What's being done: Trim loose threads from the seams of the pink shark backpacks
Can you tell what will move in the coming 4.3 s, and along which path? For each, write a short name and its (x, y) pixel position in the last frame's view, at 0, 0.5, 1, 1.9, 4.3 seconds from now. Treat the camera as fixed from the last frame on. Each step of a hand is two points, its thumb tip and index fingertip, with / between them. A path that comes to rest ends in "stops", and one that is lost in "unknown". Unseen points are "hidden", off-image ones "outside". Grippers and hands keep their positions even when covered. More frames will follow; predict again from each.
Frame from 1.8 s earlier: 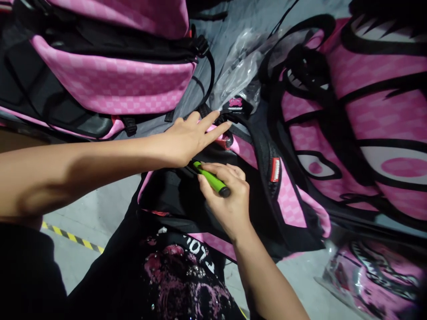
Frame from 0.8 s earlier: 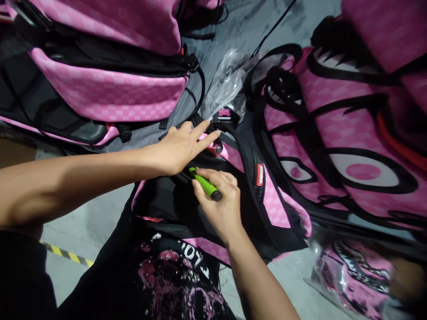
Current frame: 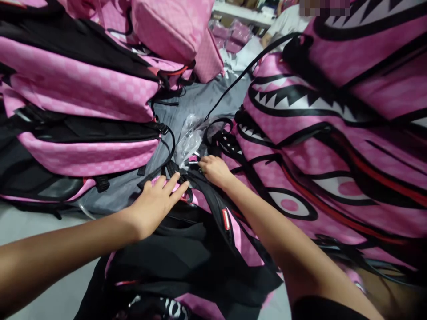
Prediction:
green thread trimmer pen: (231, 208) (225, 180) (221, 162) (193, 225) hidden
pink and black shark backpack: (190, 258) (184, 246) (186, 255) (189, 269) hidden
small pink and black tag: (194, 160) (193, 157) (206, 153) (177, 216) hidden
left hand: (155, 203)/(186, 183) (156, 204)/(186, 183) (171, 201)/(187, 179) (150, 230)/(139, 190) outside/(420, 31)
right hand: (206, 168)/(200, 165) (196, 164)/(195, 166) (220, 160)/(209, 155) (201, 224)/(186, 220) unknown

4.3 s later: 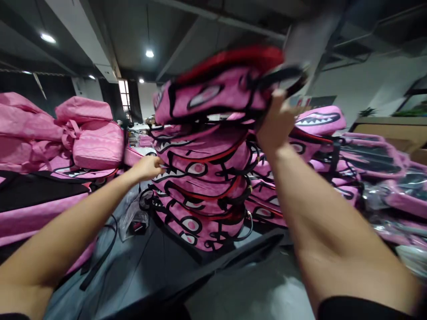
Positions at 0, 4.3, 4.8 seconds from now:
green thread trimmer pen: hidden outside (124, 237)
pink and black shark backpack: (217, 91) (162, 132) (162, 132)
pink and black shark backpack: hidden (33, 227) (49, 274)
left hand: (165, 161)/(162, 161) (18, 206)/(14, 203) unknown
right hand: (265, 109)/(277, 96) outside (110, 236)/(128, 218)

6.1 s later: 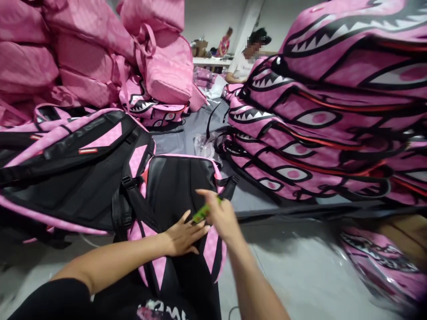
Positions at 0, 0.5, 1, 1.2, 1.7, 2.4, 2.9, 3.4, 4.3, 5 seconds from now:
green thread trimmer pen: (203, 212) (223, 210) (241, 215) (242, 218) (245, 211) (241, 206) (240, 205) (240, 203) (238, 202) (196, 158)
pink and black shark backpack: (179, 222) (181, 209) (181, 203) (182, 202) (179, 194) (174, 192) (174, 193) (174, 194) (176, 196) (187, 197)
left hand: (201, 252)/(209, 229) (207, 197)/(210, 196) (225, 208)/(220, 202) (218, 193)/(209, 183) (220, 206)/(215, 192) (215, 202)/(212, 199) (217, 201)/(213, 199) (217, 202)/(212, 199) (218, 202)/(212, 199) (221, 202)/(216, 200)
right hand: (210, 193)/(201, 191) (218, 206)/(225, 201) (235, 207)/(242, 204) (234, 208)/(240, 205) (236, 203)/(233, 203) (229, 198)/(227, 203) (227, 198)/(227, 203) (227, 197)/(225, 203) (227, 196)/(225, 203) (198, 160)/(193, 154)

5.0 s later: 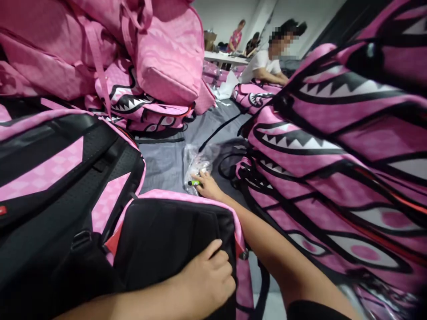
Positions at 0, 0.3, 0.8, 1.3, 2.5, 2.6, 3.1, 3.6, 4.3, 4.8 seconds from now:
green thread trimmer pen: (194, 183) (161, 176) (320, 307) outside hidden outside outside outside outside outside
pink and black shark backpack: (177, 262) (175, 263) (159, 284) (166, 299) hidden outside outside outside outside outside
clear plastic bag of tags: (198, 164) (167, 162) (163, 162) stops
left hand: (231, 287)/(224, 284) (229, 288)/(224, 280) (219, 289)/(215, 280) (226, 302)/(212, 291) outside outside (183, 282)/(211, 239) (189, 278)/(220, 244) (183, 266)/(212, 234) (170, 269)/(212, 239)
right hand: (198, 187)/(191, 176) (166, 185)/(163, 181) (291, 273)/(271, 272) (245, 316)/(242, 311) outside outside outside outside outside/(202, 304) (202, 317)/(199, 301)

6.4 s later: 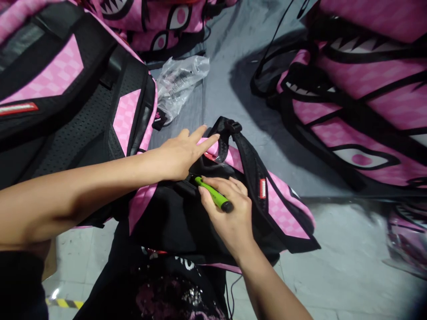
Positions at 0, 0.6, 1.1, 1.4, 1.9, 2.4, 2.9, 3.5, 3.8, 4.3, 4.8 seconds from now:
green thread trimmer pen: (213, 194) (207, 190) (212, 189) (213, 202) (212, 195) (228, 198) (244, 201) (253, 187) (243, 193) (237, 195) (235, 194)
pink and black shark backpack: (213, 212) (215, 210) (218, 212) (226, 217) (231, 218) (227, 219) (216, 214) (209, 212) (212, 208) (209, 205) (207, 204)
left hand: (182, 166)/(218, 135) (182, 166)/(218, 135) (177, 175)/(214, 134) (173, 169)/(211, 137) (173, 169)/(214, 134) (174, 167)/(211, 137) (207, 179)/(258, 149) (211, 174)/(244, 145) (212, 169)/(243, 146) stops
right hand: (198, 187)/(199, 183) (197, 187)/(196, 182) (200, 184)/(199, 179) (200, 198)/(197, 190) (198, 190)/(196, 184) (219, 194)/(217, 186) (231, 196)/(228, 188) (236, 185)/(230, 185) (226, 191)/(219, 185) (223, 193)/(217, 184) (223, 192)/(218, 184)

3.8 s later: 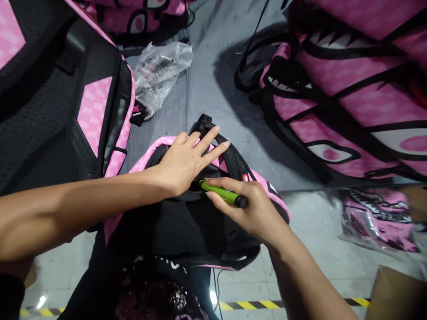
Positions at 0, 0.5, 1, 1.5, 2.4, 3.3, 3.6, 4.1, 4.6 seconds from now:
green thread trimmer pen: (223, 193) (217, 196) (215, 194) (219, 190) hidden hidden (231, 89) (271, 206) (259, 187)
pink and black shark backpack: (193, 209) (191, 206) (189, 205) (190, 208) (189, 215) (185, 215) (186, 219) (181, 244) (188, 235)
small pink and black tag: hidden hidden hidden hidden hidden (178, 113) (199, 91) (219, 187) (214, 169)
left hand: (194, 169)/(224, 144) (193, 168)/(224, 145) (194, 167)/(225, 144) (196, 169)/(225, 144) (205, 170)/(219, 154) (199, 170)/(219, 146) (200, 166)/(220, 145) (209, 170)/(202, 157) (167, 198)/(169, 184)
right hand: (207, 192)/(200, 185) (204, 195)/(198, 185) (203, 193)/(199, 184) (203, 190)/(201, 183) (167, 119)/(160, 120) (185, 111)/(183, 112) (220, 85)/(204, 88) (248, 188)/(222, 176) (233, 177)/(222, 176)

